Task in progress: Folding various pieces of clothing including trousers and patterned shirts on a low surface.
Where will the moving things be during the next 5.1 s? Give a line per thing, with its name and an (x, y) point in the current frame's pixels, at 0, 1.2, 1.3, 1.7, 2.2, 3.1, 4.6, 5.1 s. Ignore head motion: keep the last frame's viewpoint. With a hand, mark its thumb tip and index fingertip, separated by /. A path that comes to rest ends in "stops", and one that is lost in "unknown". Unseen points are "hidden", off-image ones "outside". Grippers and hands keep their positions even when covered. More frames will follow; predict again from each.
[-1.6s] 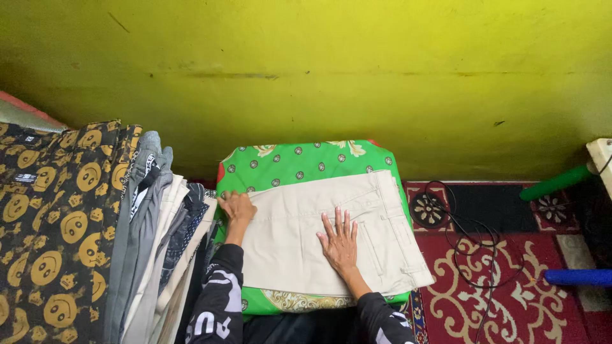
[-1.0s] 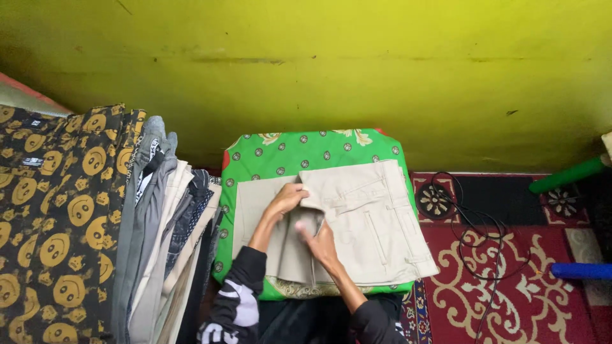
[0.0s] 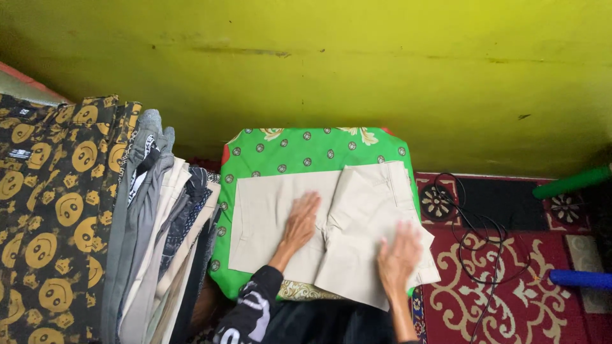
left hand: (312, 215)/(319, 197) (322, 254)/(306, 234) (300, 247)/(279, 229) (313, 229)/(320, 209) (325, 207)/(313, 186) (295, 264)/(300, 250) (260, 246)/(268, 250) (329, 279)/(334, 266)
right hand: (382, 239)/(402, 220) (362, 236)/(375, 219) (364, 234)/(377, 218) (361, 235)/(372, 220) (359, 238)/(373, 220) (385, 300)/(409, 281) (370, 277)/(368, 274) (356, 250)/(359, 244)

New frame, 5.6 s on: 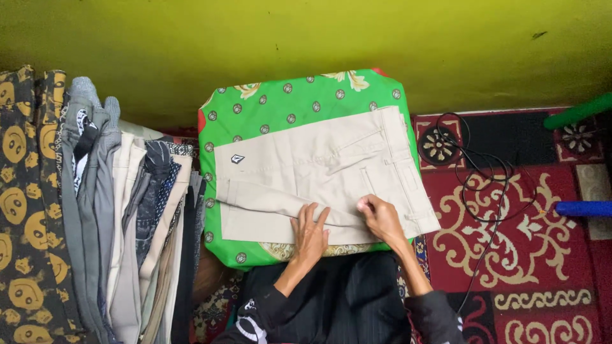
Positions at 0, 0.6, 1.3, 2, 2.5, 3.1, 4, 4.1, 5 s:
beige shorts: (323, 182) (323, 179) (322, 175) (322, 175) (322, 175) (322, 175) (328, 179) (327, 176) (343, 177)
left hand: (326, 231)/(329, 209) (322, 226)/(328, 207) (331, 208)/(330, 191) (367, 143)/(362, 123) (293, 162)/(276, 143) (249, 155)/(241, 137) (243, 200)/(233, 192) (243, 195)/(235, 188) (274, 191)/(264, 168)
right hand: (357, 208)/(359, 207) (356, 223)/(367, 198) (333, 198)/(332, 174) (329, 194)/(333, 179) (326, 190)/(331, 170) (284, 165)/(287, 143) (283, 142)/(278, 134) (281, 147)/(278, 139) (265, 226)/(283, 178)

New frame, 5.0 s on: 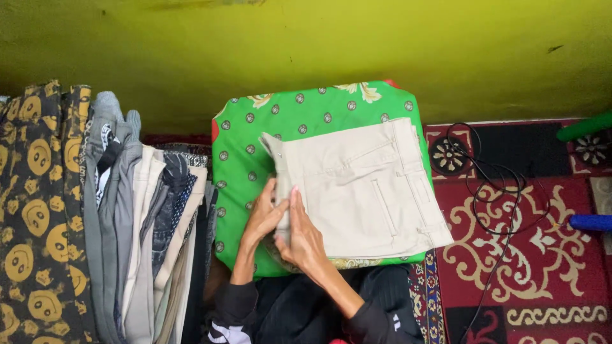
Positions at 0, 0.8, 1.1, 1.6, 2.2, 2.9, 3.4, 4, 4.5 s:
beige shorts: (356, 191) (365, 187) (362, 186) (360, 183) (360, 185) (396, 181) (398, 175) (399, 188) (378, 172)
left hand: (287, 202)/(277, 179) (324, 186)/(310, 166) (319, 165)/(303, 144) (327, 208)/(309, 191) (294, 194)/(288, 198) (352, 168)/(358, 164) (412, 194)/(399, 163) (368, 154)/(347, 146) (294, 137)/(313, 141)
right hand: (277, 237)/(296, 190) (344, 220)/(354, 207) (342, 222)/(355, 209) (353, 185)/(362, 170) (348, 225)/(355, 204) (391, 201)/(392, 184) (415, 198)/(433, 190) (416, 199)/(416, 191) (397, 199)/(378, 188)

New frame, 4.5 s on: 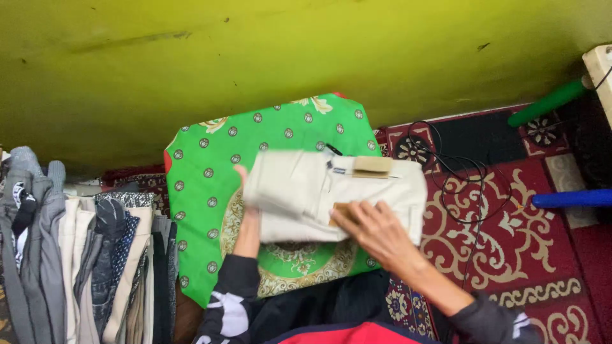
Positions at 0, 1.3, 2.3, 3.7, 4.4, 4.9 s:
beige shorts: (335, 196) (322, 234) (322, 234) (324, 232) (324, 230) (326, 223)
left hand: (249, 167)/(272, 167) (303, 232)/(294, 204) (308, 240)/(296, 217) (290, 215)/(288, 198) (276, 222)/(267, 213) (281, 225)/(268, 207)
right hand: (357, 221)/(337, 212) (335, 227)/(335, 205) (307, 185)/(309, 178) (355, 203)/(355, 182) (373, 221)/(376, 210) (373, 216)/(379, 202)

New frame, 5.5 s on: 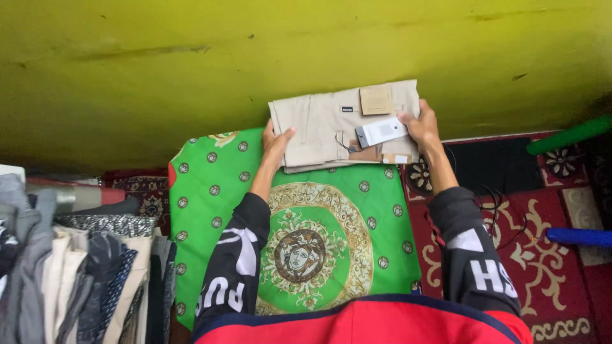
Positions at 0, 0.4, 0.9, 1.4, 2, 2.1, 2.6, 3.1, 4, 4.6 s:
beige shorts: (344, 126) (344, 134) (343, 144) stops
black shorts with yellow smiley print: outside outside outside outside outside outside outside outside outside (284, 274)
left hand: (297, 130)/(275, 119) (300, 133)/(282, 124) (325, 140)/(312, 121) (321, 143)/(317, 122) (313, 153)/(306, 132) (308, 158)/(299, 139) outside outside outside outside/(256, 331)
right hand: (398, 116)/(406, 106) (392, 123)/(402, 116) (340, 132)/(344, 117) (324, 144)/(323, 125) (317, 155)/(316, 138) (311, 159)/(310, 140) (82, 295)/(77, 276) outside/(8, 175) (236, 155)/(238, 160) (455, 286)/(440, 266)

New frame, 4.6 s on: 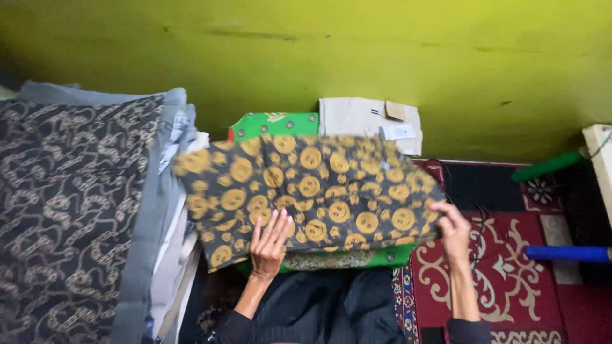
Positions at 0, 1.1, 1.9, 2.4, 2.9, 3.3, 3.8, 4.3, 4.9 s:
black shorts with yellow smiley print: (311, 196) (332, 211) (331, 217) (331, 217) (333, 214) (337, 209) (334, 216) (327, 212) (327, 212)
left hand: (279, 229)/(293, 216) (280, 185)/(283, 171) (307, 181)/(294, 167) (298, 225)/(281, 211) (254, 249)/(236, 232) (327, 240)/(331, 235) (286, 220)/(277, 202) (322, 187)/(326, 177) (276, 205)/(259, 186)
right hand: (439, 223)/(429, 206) (419, 206)/(428, 197) (346, 202)/(352, 184) (345, 202)/(351, 185) (347, 201)/(353, 186) (333, 202)/(335, 185) (396, 233)/(405, 228) (358, 212)/(364, 197) (360, 211)/(365, 197)

